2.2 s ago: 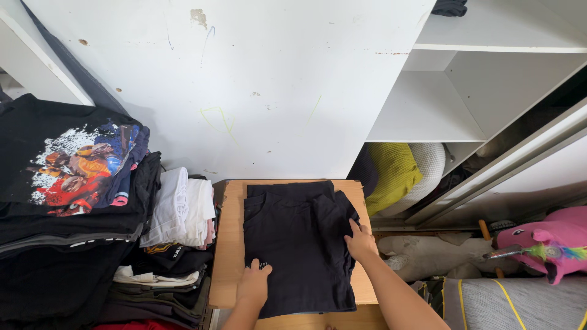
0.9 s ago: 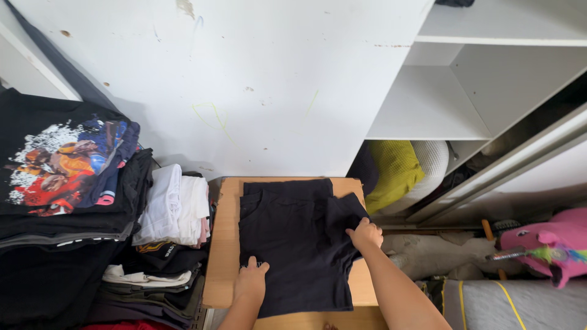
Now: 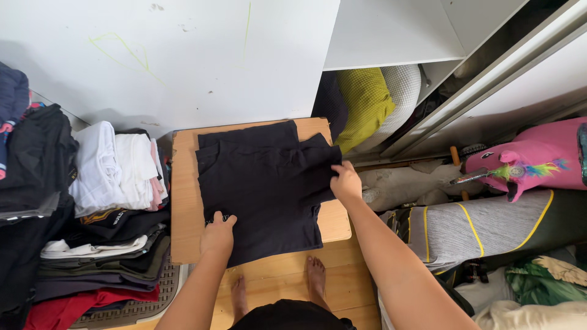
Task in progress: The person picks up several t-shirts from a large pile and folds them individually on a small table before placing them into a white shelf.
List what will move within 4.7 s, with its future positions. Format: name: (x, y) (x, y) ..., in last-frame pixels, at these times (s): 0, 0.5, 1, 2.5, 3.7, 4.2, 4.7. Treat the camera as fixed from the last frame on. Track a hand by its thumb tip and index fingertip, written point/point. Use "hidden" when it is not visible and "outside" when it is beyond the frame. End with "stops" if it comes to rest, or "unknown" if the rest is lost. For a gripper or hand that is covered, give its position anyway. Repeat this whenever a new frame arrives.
left hand: (223, 233)/(232, 221) (223, 233)/(233, 219) (227, 231)/(227, 221) (284, 248)/(285, 237) (278, 180)/(291, 189) (282, 181)/(265, 167) (286, 211)/(267, 172)
right hand: (337, 177)/(332, 167) (337, 172)/(328, 149) (331, 178)/(327, 147) (334, 181)/(345, 158) (323, 170)/(331, 164) (296, 189)/(286, 176) (278, 181)/(275, 156)

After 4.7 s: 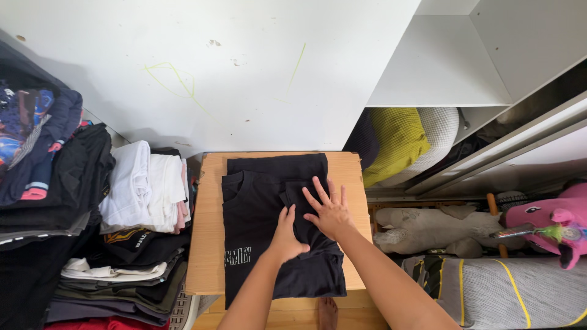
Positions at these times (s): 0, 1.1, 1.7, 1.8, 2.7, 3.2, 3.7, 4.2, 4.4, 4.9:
black t-shirt with small white lettering: (278, 225) (275, 222) (279, 185) (278, 181) (279, 183) (280, 188) (276, 191) (266, 205) (274, 204) (405, 179)
left hand: (309, 250)/(292, 205) (233, 267)/(249, 253) (233, 183)/(230, 190) (232, 182)/(227, 180) (261, 182)/(252, 164) (249, 189)/(230, 175) (226, 204)/(216, 198) (251, 214)/(261, 204) (237, 178)/(256, 168) (321, 54)/(395, 65)
right hand: (304, 217)/(303, 190) (335, 259)/(321, 249) (320, 173)/(329, 175) (321, 171)/(329, 169) (308, 177)/(336, 178) (318, 180)/(326, 182) (314, 186)/(322, 186) (293, 214)/(283, 210) (313, 239)/(294, 228) (436, 185)/(403, 170)

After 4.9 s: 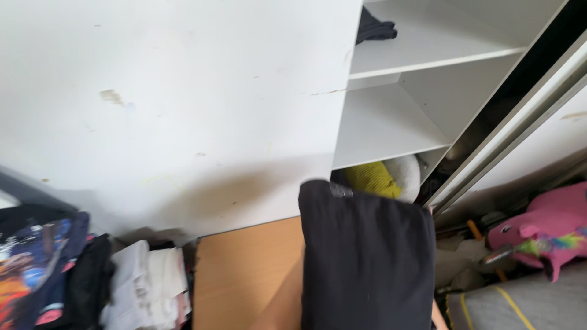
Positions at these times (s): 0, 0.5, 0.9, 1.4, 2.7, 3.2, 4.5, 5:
black t-shirt with small white lettering: (367, 261) (468, 82) outside outside (345, 15) (391, 7) stops
left hand: (285, 174)/(340, 170) (439, 75)/(440, 74) (394, 2)/outside outside (381, 41)/(350, 15) (410, 99)/(402, 71) outside outside
right hand: (399, 242)/(374, 231) (486, 12)/(450, 22) outside outside (341, 14)/(341, 3) (423, 69)/(426, 45) outside outside

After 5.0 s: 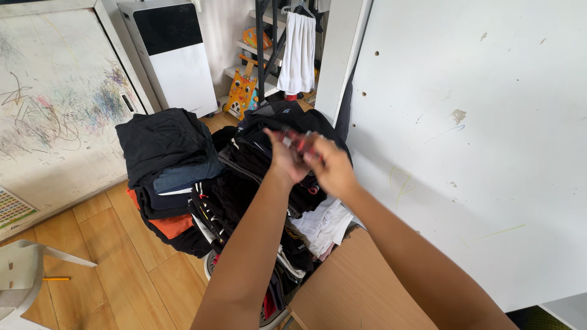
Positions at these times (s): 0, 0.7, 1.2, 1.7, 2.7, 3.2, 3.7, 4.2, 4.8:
black Star Atlas graphic t-shirt: (301, 147) (373, 273) (382, 320) (372, 327) (404, 300) (393, 325) outside (402, 318) (406, 289)
left hand: (267, 133)/(302, 138) (372, 238)/(373, 223) (320, 283)/(313, 279) (351, 312)/(353, 299) (356, 245)/(355, 235) (342, 301)/(358, 288) (343, 289)/(331, 287) (357, 246)/(360, 263) (344, 184)/(355, 197)
right hand: (309, 156)/(311, 150) (381, 247)/(388, 239) outside (390, 329)/(382, 311) outside outside outside outside/(440, 320) outside/(510, 319)

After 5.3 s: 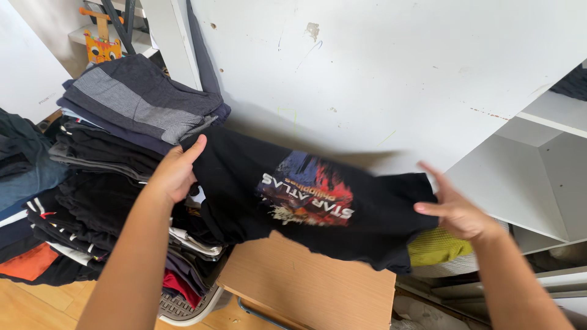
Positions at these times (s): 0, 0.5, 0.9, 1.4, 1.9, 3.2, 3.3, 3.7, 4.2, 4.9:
black Star Atlas graphic t-shirt: (307, 197) (332, 197) (340, 182) (341, 175) (344, 177) (345, 182) (351, 183) (339, 181) (315, 211) (334, 194)
left hand: (202, 137)/(215, 142) (207, 127)/(202, 135) (198, 151)/(205, 134) (198, 138)/(203, 111) (199, 135)/(196, 119) (189, 137)/(190, 132) (183, 138)/(186, 135) (255, 130)/(248, 131) (334, 144)/(329, 157) (305, 176)/(298, 154)
right hand: (430, 182)/(446, 152) (476, 198)/(452, 165) (492, 163)/(488, 155) (498, 150)/(499, 144) (495, 160)/(499, 151) (507, 176)/(514, 178) (536, 175)/(535, 178) (435, 147)/(448, 147) (338, 144)/(335, 139) (361, 136)/(362, 131)

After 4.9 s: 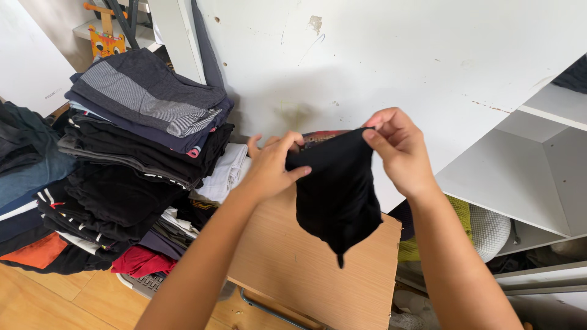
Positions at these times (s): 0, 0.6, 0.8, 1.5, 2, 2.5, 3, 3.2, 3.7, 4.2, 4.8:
black Star Atlas graphic t-shirt: (338, 188) (343, 166) (355, 177) (319, 179) (349, 233) (359, 184) (340, 198) (349, 184) (348, 185) (349, 190) (336, 200)
left hand: (309, 171)/(303, 148) (289, 173)/(273, 172) (308, 192)/(296, 186) (274, 159)/(255, 144) (308, 298)/(288, 276) (289, 196)/(279, 179) (294, 150)/(293, 140) (300, 149)/(299, 136) (307, 151)/(292, 124) (304, 150)/(293, 129) (268, 197)/(280, 194)
right hand: (366, 131)/(367, 126) (423, 121)/(430, 120) (429, 119)/(436, 118) (414, 141)/(422, 141) (433, 157)/(447, 160) (455, 154)/(475, 157) (453, 153)/(472, 157) (461, 153)/(479, 158) (450, 156)/(461, 157) (453, 158)/(452, 160) (405, 236)/(402, 230)

